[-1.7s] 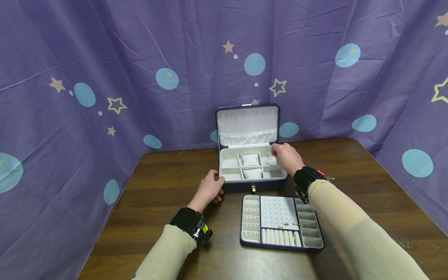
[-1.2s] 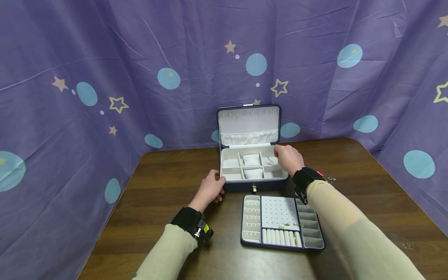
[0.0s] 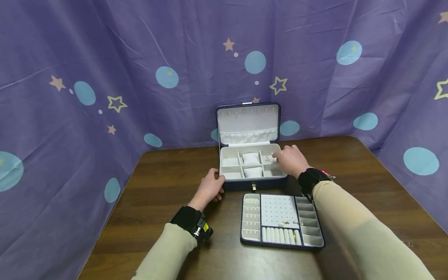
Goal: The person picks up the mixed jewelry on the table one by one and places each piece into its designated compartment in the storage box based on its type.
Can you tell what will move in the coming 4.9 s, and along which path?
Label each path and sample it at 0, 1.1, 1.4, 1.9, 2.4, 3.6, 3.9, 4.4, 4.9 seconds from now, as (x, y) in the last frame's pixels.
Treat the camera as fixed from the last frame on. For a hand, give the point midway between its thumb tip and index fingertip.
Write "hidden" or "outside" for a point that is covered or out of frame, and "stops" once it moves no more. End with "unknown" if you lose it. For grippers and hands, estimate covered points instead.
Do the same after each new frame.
silver chain necklace: (332, 177) (332, 177) (332, 177) (332, 177) (332, 177) (323, 181) (321, 176) (303, 150) (285, 152)
right hand: (270, 160) (275, 157) (282, 153) (300, 153) (315, 164) (322, 180) (316, 170) (300, 145) (279, 139)

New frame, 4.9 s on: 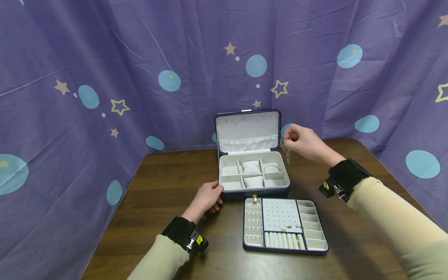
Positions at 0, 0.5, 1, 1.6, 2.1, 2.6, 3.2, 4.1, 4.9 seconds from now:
silver chain necklace: (286, 152) (271, 153) (258, 156) (255, 154) (254, 154) (251, 154) (252, 154) (256, 162) (251, 161)
left hand: (215, 185) (225, 162) (248, 147) (244, 148) (243, 148) (237, 147) (233, 154) (244, 152) (242, 147)
right hand: (281, 141) (267, 143) (253, 148) (249, 149) (248, 150) (256, 150) (258, 141) (248, 144) (247, 146)

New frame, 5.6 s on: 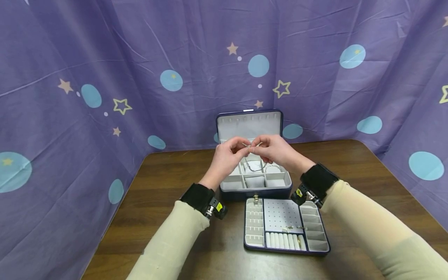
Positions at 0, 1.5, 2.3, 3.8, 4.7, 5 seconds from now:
silver chain necklace: (253, 161) (247, 156) (242, 146) (238, 134) stops
left hand: (245, 147) (237, 144) (234, 134) (228, 122) stops
right hand: (245, 150) (244, 144) (243, 133) (239, 119) stops

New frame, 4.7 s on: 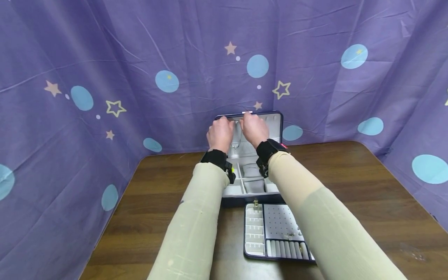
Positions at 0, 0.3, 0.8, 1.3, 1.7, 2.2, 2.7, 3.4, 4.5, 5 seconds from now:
left hand: (225, 123) (225, 122) (226, 122) (224, 121) (225, 123) (223, 130) (226, 132) (223, 145) (223, 150) (223, 153)
right hand: (238, 121) (238, 120) (239, 121) (239, 120) (241, 120) (240, 126) (241, 129) (238, 135) (239, 150) (236, 150)

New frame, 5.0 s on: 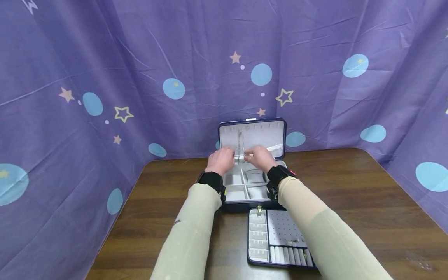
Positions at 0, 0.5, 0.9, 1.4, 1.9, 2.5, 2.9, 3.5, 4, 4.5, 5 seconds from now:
left hand: (227, 158) (228, 160) (230, 161) (231, 161) (231, 160) (231, 157) (230, 158) (213, 188) (198, 215) (190, 222) (189, 220)
right hand: (239, 155) (235, 156) (235, 146) (239, 147) (243, 151) (250, 150) (261, 150) (277, 147) (282, 148) (281, 151) (281, 154)

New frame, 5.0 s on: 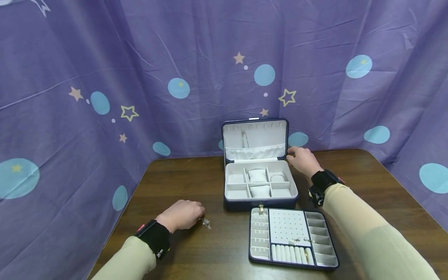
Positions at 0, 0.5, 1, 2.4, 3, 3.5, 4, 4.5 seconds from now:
thin pendant necklace: (206, 222) (206, 222) (206, 222) (206, 207) (216, 187) (229, 172) (227, 169) (231, 170)
left hand: (192, 218) (192, 220) (191, 222) (198, 189) (205, 169) (215, 158) (221, 154) (223, 152)
right hand: (283, 154) (282, 164) (282, 165) (282, 166) (281, 166) (282, 166) (281, 166) (277, 167)

